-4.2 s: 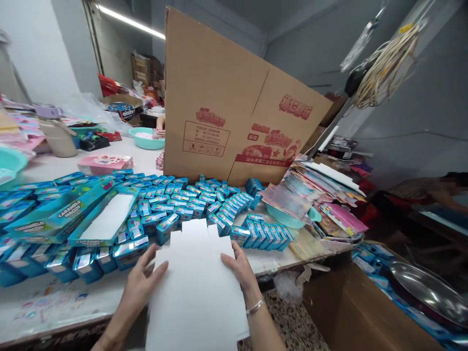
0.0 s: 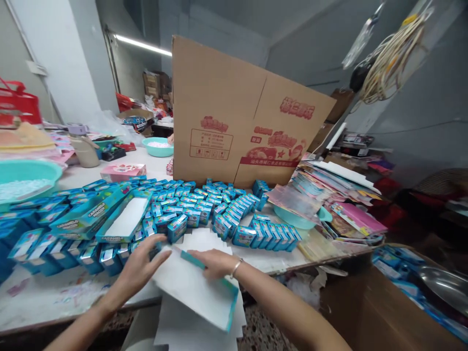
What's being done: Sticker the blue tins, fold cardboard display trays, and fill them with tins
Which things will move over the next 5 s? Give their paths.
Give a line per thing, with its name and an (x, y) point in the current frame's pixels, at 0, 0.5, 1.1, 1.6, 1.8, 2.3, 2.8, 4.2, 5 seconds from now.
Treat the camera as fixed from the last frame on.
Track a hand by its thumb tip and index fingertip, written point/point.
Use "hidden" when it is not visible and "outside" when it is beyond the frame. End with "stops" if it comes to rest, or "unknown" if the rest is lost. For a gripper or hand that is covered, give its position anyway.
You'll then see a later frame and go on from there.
blue and white cardboard display tray: (196, 287) (205, 294) (195, 307) (194, 320) (183, 312) (187, 286) (185, 285) (128, 203) (128, 203)
blue and white cardboard display tray: hidden hidden hidden hidden hidden hidden hidden (192, 283) (201, 300)
left hand: (170, 254)/(168, 241) (189, 287)/(193, 254) (188, 268)/(181, 242) (195, 271)/(202, 251) (192, 270)/(195, 251) (189, 274)/(200, 256) (172, 271)/(175, 275) (171, 247)/(182, 235) (191, 236)/(195, 235)
right hand: (203, 273)/(187, 252) (213, 272)/(215, 245) (212, 247)/(209, 256) (205, 265)/(203, 259) (204, 262)/(201, 258) (207, 259)/(207, 252) (202, 260)/(200, 261) (224, 251)/(225, 253) (210, 243)/(206, 238)

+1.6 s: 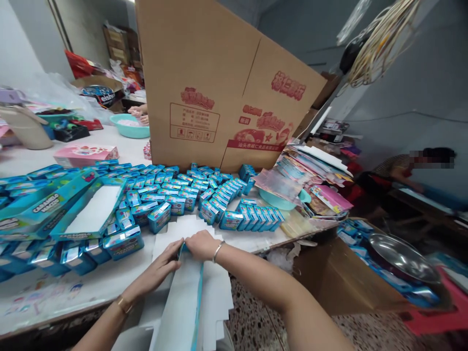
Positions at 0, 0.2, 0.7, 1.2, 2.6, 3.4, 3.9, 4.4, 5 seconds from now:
blue and white cardboard display tray: (181, 307) (170, 300) (173, 275) (171, 274) (92, 193) stops
blue and white cardboard display tray: hidden hidden hidden hidden (178, 274) (188, 288) (188, 295) (191, 296) (172, 282)
left hand: (181, 261)/(188, 240) (177, 260)/(180, 240) (175, 264)/(186, 244) (155, 263)/(159, 266) (151, 240)/(164, 226) (174, 226)/(180, 224) (182, 229)/(179, 219) (178, 225)/(179, 220) (170, 259)/(182, 249)
right hand: (191, 252)/(189, 246) (190, 250)/(187, 246) (193, 247)/(194, 240) (189, 248)/(186, 249) (211, 239)/(213, 240) (197, 231)/(192, 226) (193, 234)/(186, 231) (188, 242)/(183, 237) (206, 243)/(201, 236)

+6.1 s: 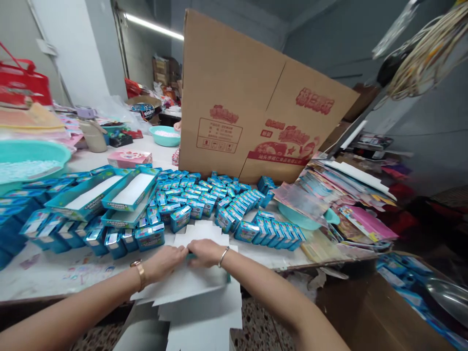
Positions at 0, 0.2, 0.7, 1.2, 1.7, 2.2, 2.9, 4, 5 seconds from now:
blue and white cardboard display tray: (187, 279) (202, 280) (203, 273) (202, 285) (198, 289) (184, 264) (182, 269) (101, 183) (101, 183)
stack of flat white tray blanks: (203, 313) (203, 313) (203, 313) (203, 313) (203, 313) (203, 313) (203, 313) (198, 287) (201, 283)
left hand: (183, 259)/(183, 260) (179, 242)/(175, 226) (185, 251)/(187, 240) (197, 232)/(193, 227) (203, 235)/(204, 232) (185, 255)/(197, 242) (169, 261)/(177, 263) (182, 248)/(176, 230) (194, 237)/(189, 232)
right hand: (192, 261)/(191, 254) (208, 259)/(196, 237) (215, 261)/(219, 240) (215, 236)/(214, 235) (203, 248)/(200, 244) (208, 238)/(206, 239) (201, 251)/(196, 256) (227, 251)/(230, 239) (222, 236)/(225, 233)

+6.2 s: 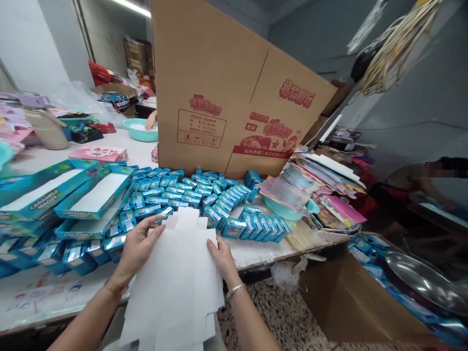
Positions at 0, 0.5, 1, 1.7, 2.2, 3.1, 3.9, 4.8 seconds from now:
blue and white cardboard display tray: (177, 279) (169, 280) (182, 290) (186, 301) (187, 298) (171, 285) (192, 278) (187, 294)
stack of flat white tray blanks: (175, 294) hidden hidden (168, 324) stops
left hand: (166, 225)/(163, 217) (152, 225)/(155, 223) (160, 237)/(179, 247) (182, 226)/(188, 225) (180, 224)/(189, 228) (165, 269)/(170, 267) (156, 241)/(152, 222) (176, 239)/(178, 239)
right hand: (207, 240)/(206, 237) (216, 237)/(216, 238) (216, 260)/(215, 237) (195, 233)/(192, 242) (186, 245)/(184, 247) (192, 249)/(191, 249) (200, 257)/(191, 230) (196, 253)/(192, 245)

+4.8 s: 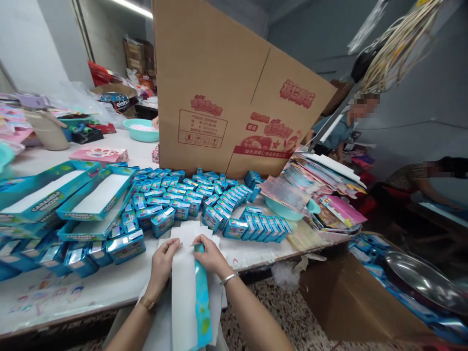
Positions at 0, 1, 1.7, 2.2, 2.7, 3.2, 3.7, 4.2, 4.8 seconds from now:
blue and white cardboard display tray: (189, 295) (183, 283) (193, 281) (191, 278) (189, 274) (183, 300) (174, 303) stops
left hand: (178, 241)/(180, 241) (184, 261)/(195, 259) (189, 257)/(194, 261) (190, 234)/(174, 210) (182, 249)/(182, 238) (187, 246)/(177, 230) (186, 253)/(189, 239) stops
right hand: (198, 254)/(194, 246) (207, 277)/(204, 272) (210, 264)/(205, 263) unknown

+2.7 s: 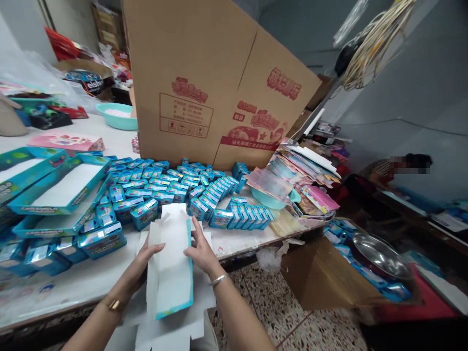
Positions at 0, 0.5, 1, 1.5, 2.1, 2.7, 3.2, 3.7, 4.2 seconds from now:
blue and white cardboard display tray: (173, 265) (167, 290) (158, 293) (158, 296) (159, 295) (154, 281) (161, 270) (158, 275) (118, 180)
left hand: (165, 241)/(166, 230) (171, 238)/(161, 222) (170, 245)/(173, 231) (168, 247)/(173, 231) (171, 248)/(174, 231) (164, 255)/(174, 238) (158, 257)/(163, 246) (132, 264)/(146, 259) (124, 190)/(116, 166)
right hand: (187, 254)/(194, 220) (190, 231)/(189, 229) (179, 237)/(176, 236) (170, 263)/(173, 234) (177, 247)/(178, 241) (185, 244)/(182, 238) (176, 248)/(177, 240) (178, 248)/(174, 238) (197, 252)/(205, 238)

